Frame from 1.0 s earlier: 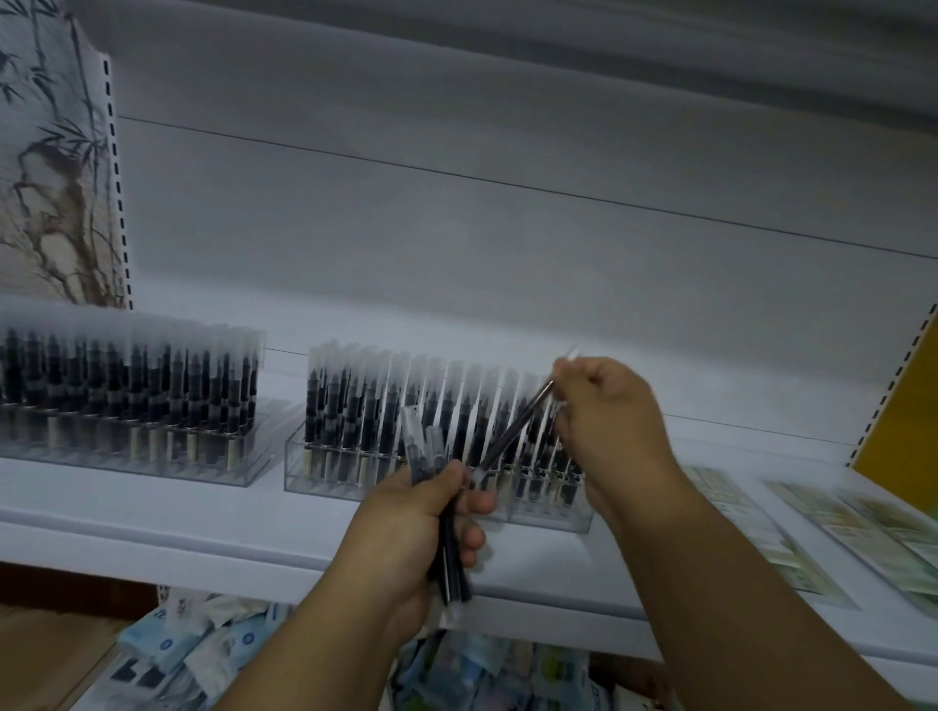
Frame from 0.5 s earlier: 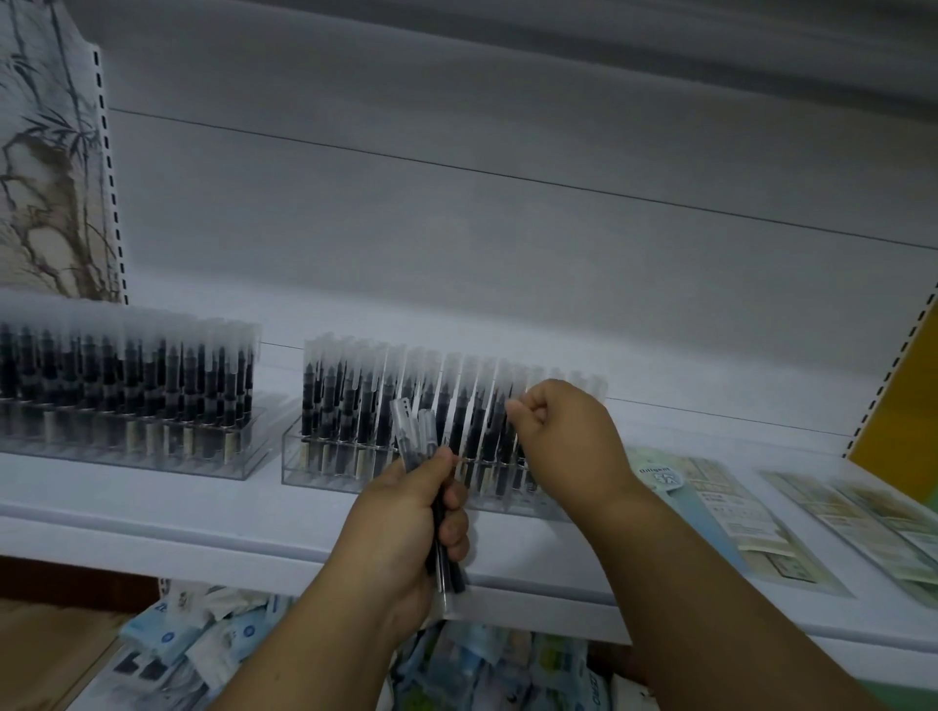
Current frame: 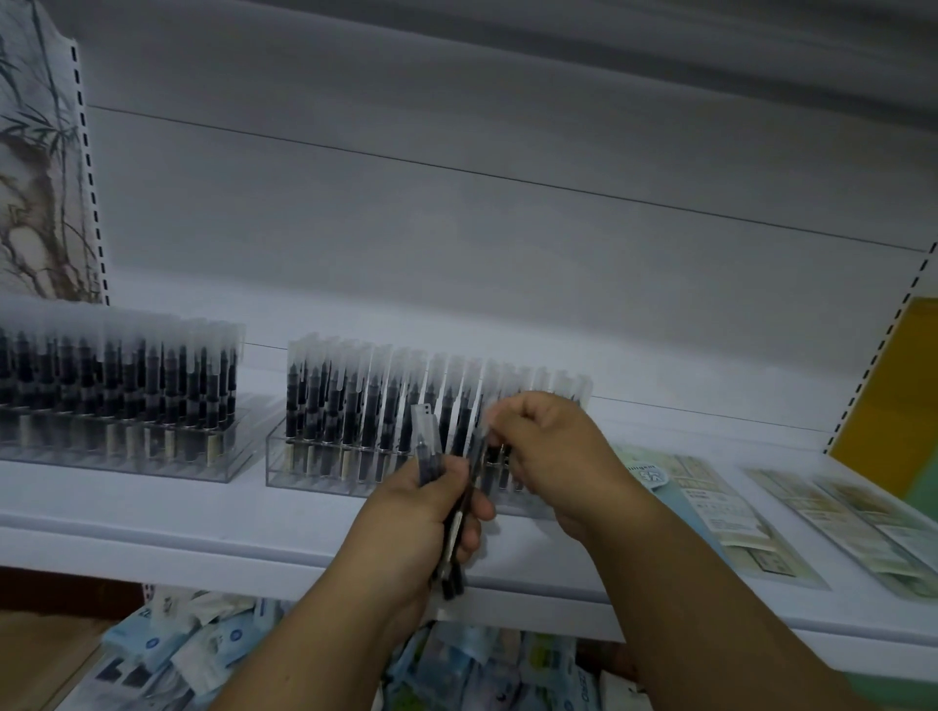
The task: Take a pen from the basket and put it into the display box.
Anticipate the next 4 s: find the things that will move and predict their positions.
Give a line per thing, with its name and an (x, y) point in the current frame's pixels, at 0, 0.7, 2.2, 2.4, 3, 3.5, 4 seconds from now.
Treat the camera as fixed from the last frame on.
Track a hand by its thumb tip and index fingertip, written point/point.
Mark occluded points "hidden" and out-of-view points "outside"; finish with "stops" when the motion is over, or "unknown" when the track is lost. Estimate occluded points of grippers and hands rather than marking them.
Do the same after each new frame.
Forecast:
bunch of black pens: (438, 501) (439, 500) (429, 484) (442, 489) (469, 496) (492, 485) hidden
black pen with clear cap: (471, 478) (528, 404) hidden hidden hidden hidden hidden
black pen with clear cap: hidden hidden hidden hidden hidden (543, 433) (574, 408)
left hand: (461, 464)/(474, 474) (459, 477)/(474, 469) (455, 454)/(477, 460) (465, 461)/(484, 467) (500, 482)/(516, 482) (530, 459)/(550, 485) (503, 454)/(527, 476)
right hand: (499, 400)/(494, 424) (540, 356)/(552, 359) (606, 340)/(598, 359) (584, 345)/(582, 359) (518, 393)/(523, 418) (557, 391)/(560, 368) (596, 358)/(597, 347)

